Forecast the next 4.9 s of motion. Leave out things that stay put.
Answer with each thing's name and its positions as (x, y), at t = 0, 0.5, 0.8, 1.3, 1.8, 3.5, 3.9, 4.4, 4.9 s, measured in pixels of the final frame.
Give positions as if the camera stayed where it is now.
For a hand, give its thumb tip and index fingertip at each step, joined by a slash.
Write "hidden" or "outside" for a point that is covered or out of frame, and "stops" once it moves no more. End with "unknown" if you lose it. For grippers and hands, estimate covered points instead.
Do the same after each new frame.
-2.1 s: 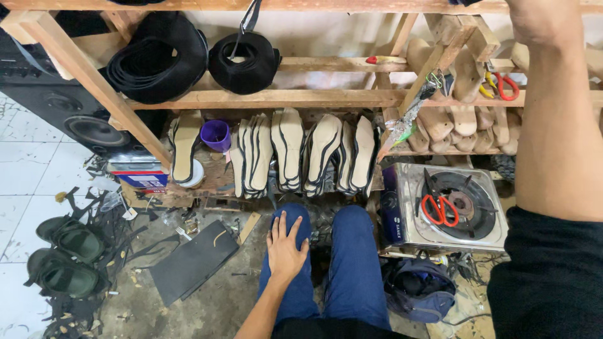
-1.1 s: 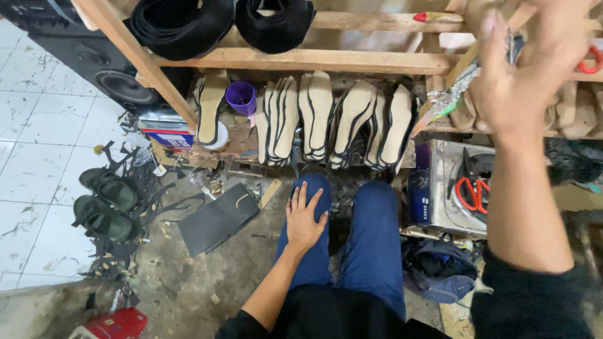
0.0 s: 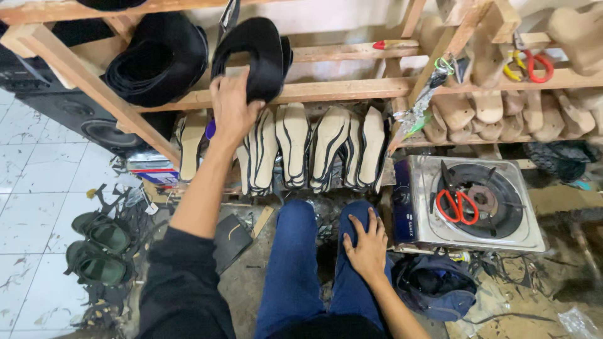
stack of black fabric shoe uppers: (252, 59) (367, 217) (357, 204) (311, 209) (312, 201) (281, 204) (291, 198) (270, 210) (259, 208)
left hand: (267, 99)/(250, 56) (347, 261)/(331, 221) (301, 219)/(338, 210) (321, 222)/(330, 187) (333, 227)/(330, 202) (292, 220)/(285, 195) (300, 218)/(302, 195) (283, 226)/(290, 201) (274, 220)/(269, 201)
right hand: (344, 235)/(351, 214) (381, 219)/(365, 211) (405, 214)/(384, 211) (366, 251)/(364, 218) (361, 246)/(372, 214) (441, 16)/outside (351, 218)/(350, 195) unknown

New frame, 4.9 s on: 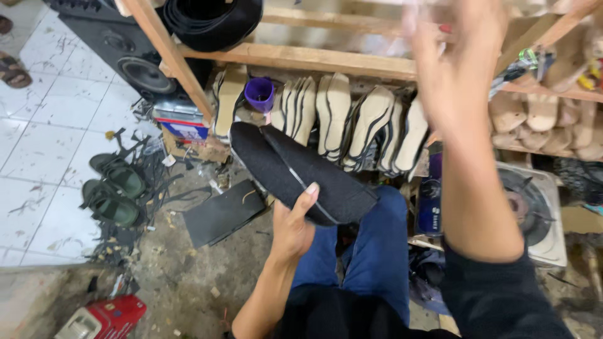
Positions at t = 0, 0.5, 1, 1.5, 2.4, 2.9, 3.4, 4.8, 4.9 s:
stack of black fabric shoe uppers: (300, 175) (327, 161) (349, 173) (336, 167) (295, 192) (328, 158) (355, 145) (314, 186) (316, 180)
left hand: (313, 190)/(309, 170) (314, 183)/(334, 166) (315, 178)/(334, 156) (305, 174)/(324, 157) (269, 198)/(293, 182) (329, 176)/(331, 155) (321, 179)/(333, 155) (278, 181)/(308, 162) (284, 177)/(315, 164)
right hand: (396, 64)/(405, 26) (382, 200)/(379, 176) (321, 245)/(319, 240) (324, 244)/(327, 236) unknown

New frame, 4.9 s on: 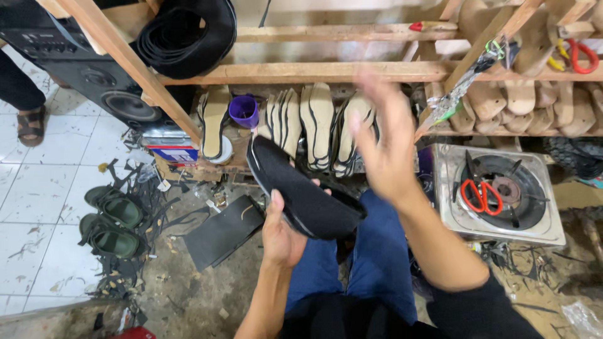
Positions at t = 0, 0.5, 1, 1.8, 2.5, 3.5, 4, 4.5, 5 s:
stack of black fabric shoe uppers: (303, 190) (345, 162) (344, 160) (347, 150) (349, 147) (332, 153) (330, 163) (323, 163) (356, 172)
left hand: (271, 192)/(301, 174) (319, 174)/(349, 159) (315, 173)/(341, 158) (311, 172)/(332, 171) (315, 172)/(336, 175) (312, 174)/(331, 164) (290, 176)/(321, 171) (294, 175)/(323, 161) (331, 183)/(353, 169)
right hand: (353, 116)/(364, 75) (379, 211)/(388, 185) (373, 213)/(384, 189) (355, 226)/(373, 204) (356, 225)/(374, 204) (346, 230)/(348, 218) unknown

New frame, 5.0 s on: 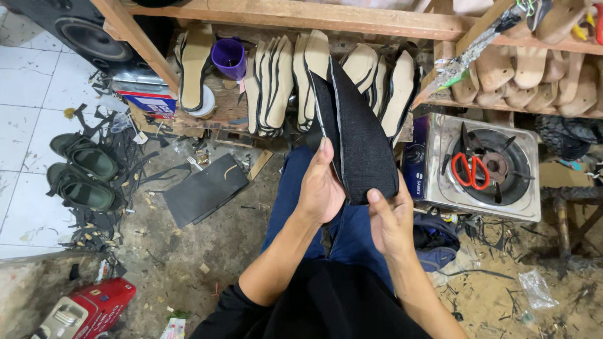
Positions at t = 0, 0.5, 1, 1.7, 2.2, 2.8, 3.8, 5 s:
stack of black fabric shoe uppers: (353, 135) (343, 128) (332, 122) (339, 142) (307, 138) (353, 137) (346, 151) hidden
left hand: (325, 145)/(350, 131) (323, 152)/(323, 156) (313, 146)/(316, 151) (290, 134)/(304, 161) (258, 134)/(275, 155) (347, 159)/(347, 135) (283, 155)/(321, 136) (312, 198)/(306, 177)
right hand: (371, 187)/(382, 152) (322, 224)/(347, 236) (329, 219)/(355, 207) outside outside (369, 187)/(388, 156) (349, 221)/(386, 212) outside

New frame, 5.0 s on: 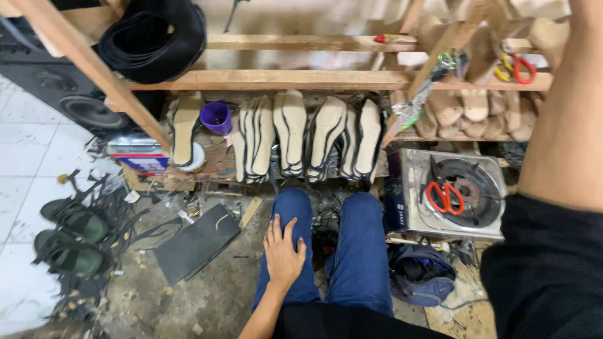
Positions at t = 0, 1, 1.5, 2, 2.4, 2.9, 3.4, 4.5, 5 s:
larger stack of black fabric shoe uppers: (153, 40) (168, 50) (339, 215) (344, 249) (337, 232) (305, 185) (285, 186) (233, 211) (222, 210)
left hand: (299, 240)/(292, 220) (198, 93)/(175, 61) (316, 262)/(302, 225) (294, 230)/(326, 239) (291, 235)/(325, 225) (283, 213)/(302, 195) (305, 223)/(307, 198) (242, 217)/(274, 196) (229, 221)/(259, 200)
right hand: (535, 7)/outside (350, 242)/(348, 231) (359, 224)/(352, 208) (395, 236)/(365, 237) (376, 218)/(349, 216) (366, 241)/(362, 215) (348, 245)/(354, 208) unknown

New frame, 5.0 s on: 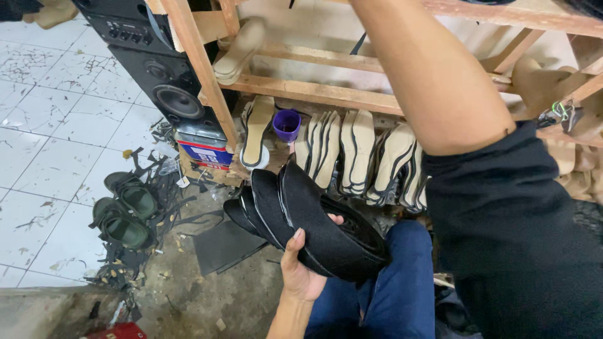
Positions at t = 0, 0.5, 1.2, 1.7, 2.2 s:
larger stack of black fabric shoe uppers: (309, 224) (318, 223) (366, 198) (398, 206) (376, 216)
left hand: (298, 232)/(326, 216) (309, 232)/(333, 211) (365, 214)/(383, 201) (348, 212)/(378, 199) (345, 213)/(380, 194)

